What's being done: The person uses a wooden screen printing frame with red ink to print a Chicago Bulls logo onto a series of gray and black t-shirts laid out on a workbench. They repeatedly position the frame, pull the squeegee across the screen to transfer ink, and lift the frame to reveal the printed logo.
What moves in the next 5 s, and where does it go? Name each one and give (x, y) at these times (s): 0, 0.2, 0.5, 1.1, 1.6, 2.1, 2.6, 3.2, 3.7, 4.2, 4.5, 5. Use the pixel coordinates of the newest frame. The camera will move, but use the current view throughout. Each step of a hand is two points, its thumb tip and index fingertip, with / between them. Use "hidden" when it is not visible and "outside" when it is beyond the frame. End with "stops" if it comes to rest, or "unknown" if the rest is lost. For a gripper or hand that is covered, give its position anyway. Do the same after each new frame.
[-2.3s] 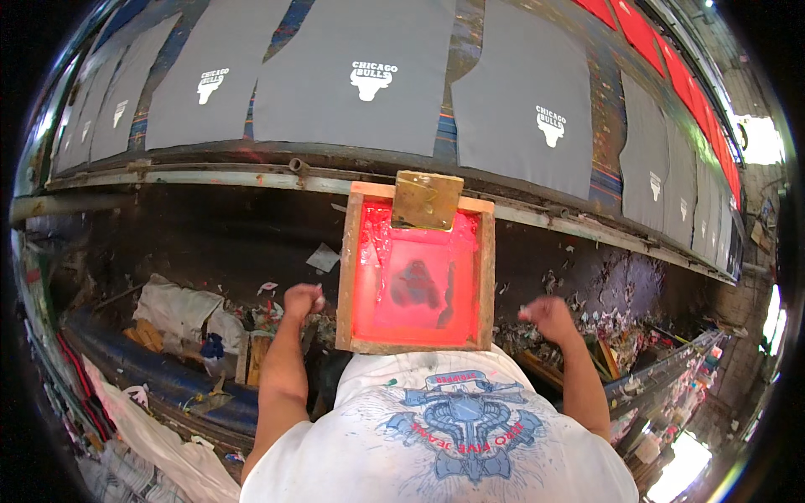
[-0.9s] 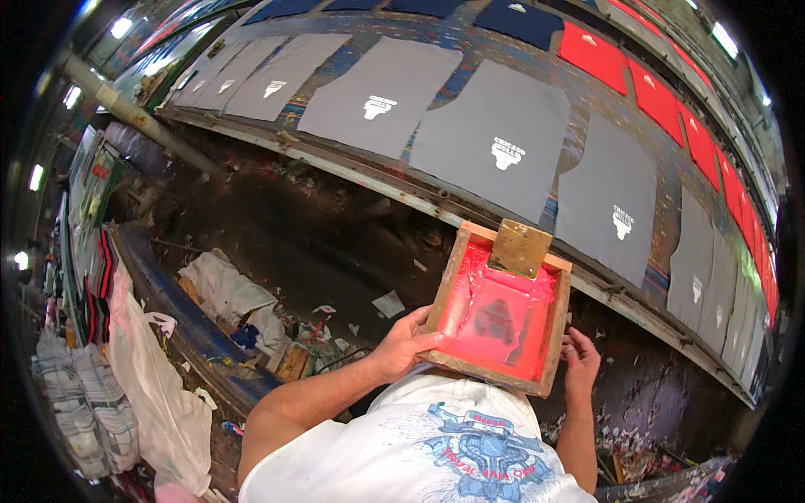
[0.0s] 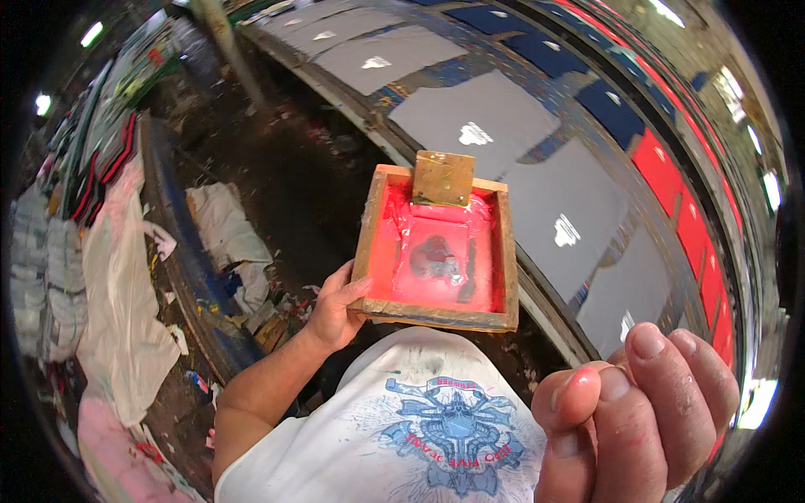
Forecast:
wooden screen printing frame with red ink: (435, 250) (418, 226) (366, 216) (307, 170) (292, 116) (322, 57) (344, 5) (332, 64) (333, 64) (331, 67) (330, 70) (331, 74)
small wooden squeegee: (443, 179) (420, 155) (383, 138) (353, 121) (335, 93) (356, 57) (324, 23) (296, 63) stops
left hand: (365, 278)/(379, 258) (351, 256)/(361, 236) (283, 226)/(302, 208) (237, 129)/(267, 132) (247, 108)/(263, 113) (270, 57)/(282, 57) (312, 2)/outside (304, 46)/(314, 34) (303, 49)/(312, 38) stops
right hand: (550, 381)/(584, 420) (555, 249)/(593, 282) (450, 109)/(452, 86) (271, 109)/(289, 117) (290, 59)/(292, 72) (346, 14)/(347, 25) outside/(364, 1) (326, 51)/(339, 54) (325, 52)/(340, 53) (323, 57)/(340, 58) stops

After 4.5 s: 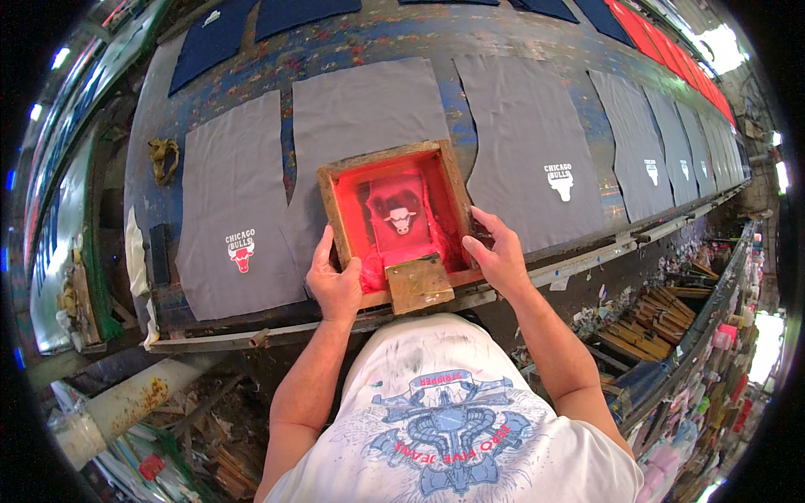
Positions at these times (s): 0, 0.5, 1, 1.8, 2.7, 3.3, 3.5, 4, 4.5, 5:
small wooden squeegee: (419, 284) (422, 284) (422, 284) (420, 284) (417, 283) (417, 279) (418, 282) (418, 277) (420, 281) (416, 265)
right hand: (465, 239)/(472, 210) (469, 240)/(474, 212) (469, 239)/(474, 212) (459, 264)/(456, 237) (447, 289)/(422, 274) (443, 289)/(418, 273) (440, 296)/(419, 277) (447, 288)/(422, 269) (446, 290)/(421, 273) (447, 278)/(421, 261)

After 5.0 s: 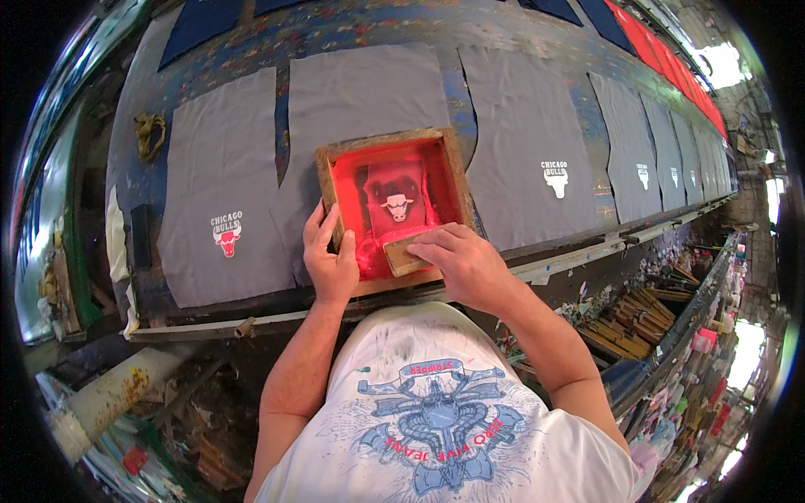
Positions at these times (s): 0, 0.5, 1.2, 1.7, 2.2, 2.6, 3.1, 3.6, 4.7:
wooden screen printing frame with red ink: (395, 211) (398, 210) (396, 211) (397, 211) (396, 212) (395, 211) (351, 213) (246, 283) (490, 193)
small wooden squeegee: (411, 254) (402, 208) (410, 265) (396, 199) (405, 268) (408, 271) (365, 290) (269, 350) (493, 262)
left hand: (347, 234)/(336, 206) (344, 226)/(339, 204) (343, 227)/(339, 207) (343, 226)/(339, 205) (346, 237)/(335, 207) (343, 242)/(337, 216) (289, 260)/(278, 241) (203, 332)/(190, 319) (415, 235)/(409, 210)
right hand: (442, 268)/(417, 250) (426, 214)/(400, 197) (433, 273)/(403, 259) (419, 209)/(391, 194) (420, 288)/(399, 270) (454, 253)/(467, 210) (433, 291)/(439, 232) (343, 362)/(304, 311) (550, 268)/(550, 221)

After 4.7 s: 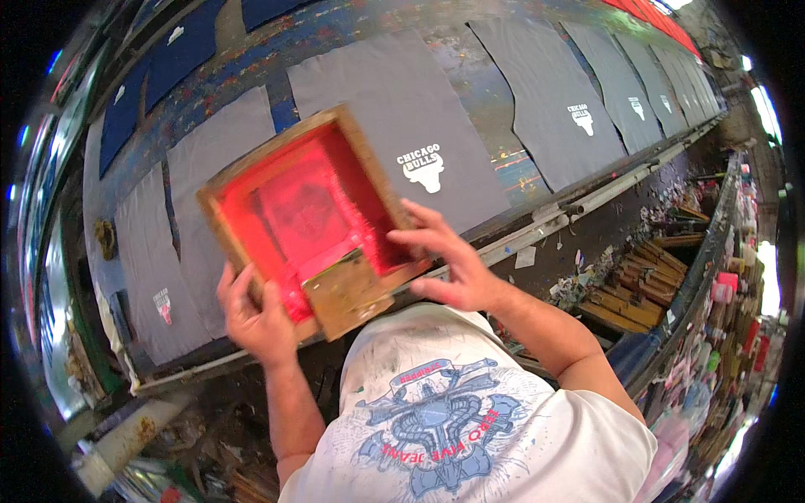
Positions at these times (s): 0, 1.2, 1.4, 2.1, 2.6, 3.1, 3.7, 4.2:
wooden screen printing frame with red ink: (314, 226) (425, 185) (423, 186) (425, 184) (426, 185) (403, 187) (425, 182) (424, 184)
small wooden squeegee: (347, 294) (451, 244) (450, 244) (448, 243) (447, 244) (429, 255) (445, 243) (443, 244)
left hand: (268, 285)/(249, 267) (384, 229)/(376, 218) (383, 230)/(373, 218) (383, 228)/(374, 218) (379, 231)/(371, 221) (348, 249)/(340, 239) (376, 228)/(369, 218) (376, 231)/(367, 220)
right hand: (413, 290)/(395, 235) (509, 227)/(495, 192) (510, 228)/(495, 192) (509, 229)/(494, 193) (509, 229)/(494, 193) (497, 246)/(482, 205) (510, 231)/(494, 194) (508, 233)/(492, 196)

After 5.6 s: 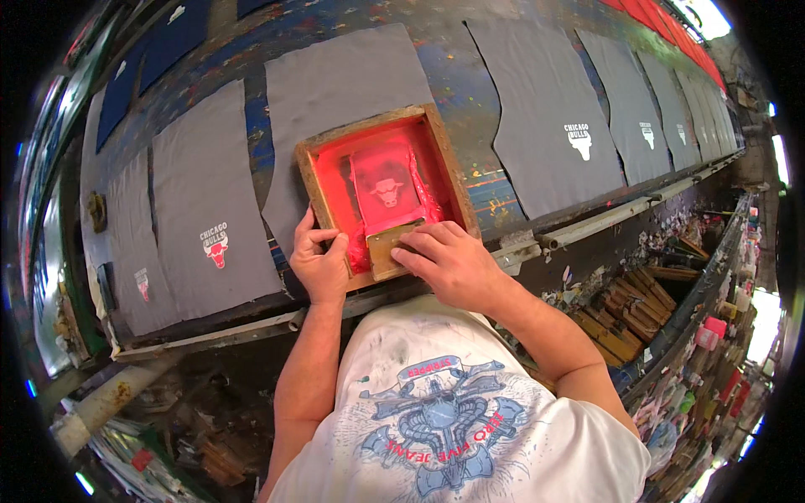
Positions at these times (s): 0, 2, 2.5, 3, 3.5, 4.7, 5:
wooden screen printing frame with red ink: (387, 196) (382, 197) (389, 194) (386, 191) (390, 173) (564, 150) (564, 151)
small wooden squeegee: (398, 249) (403, 258) (411, 253) (416, 257) (403, 255) (556, 210) (557, 211)
left hand: (341, 234)/(335, 232) (327, 232)/(310, 210) (344, 233)/(320, 203) (347, 239)/(332, 219) (328, 229)/(310, 211) (530, 185)/(532, 175) (530, 186)/(533, 177)
right hand: (424, 269)/(398, 250) (418, 275)/(395, 256) (392, 152)/(377, 110) (446, 133)/(442, 96) (481, 218)/(476, 176) (616, 184)/(605, 160) (614, 185)/(606, 160)

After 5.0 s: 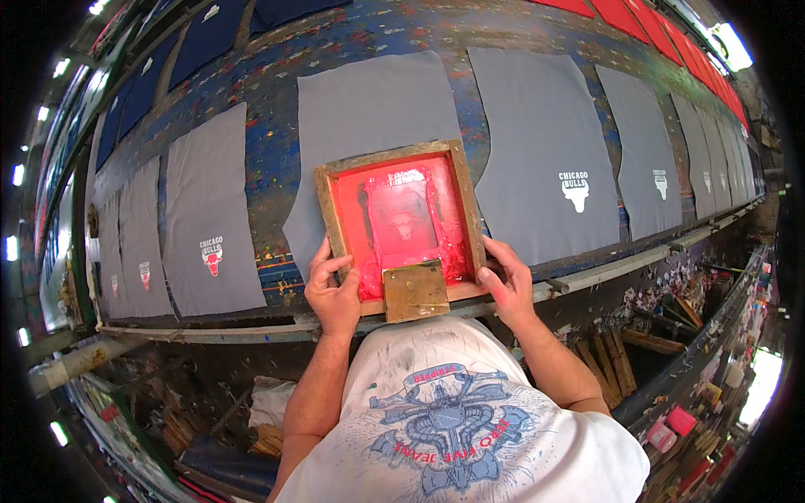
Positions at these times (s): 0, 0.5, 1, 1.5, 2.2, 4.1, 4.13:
right hand: (479, 273)/(480, 236) (483, 272)/(485, 237) (484, 271)/(487, 234) (482, 272)/(486, 235) (440, 311)/(423, 290) (427, 306)/(405, 286) (427, 308)/(404, 288)

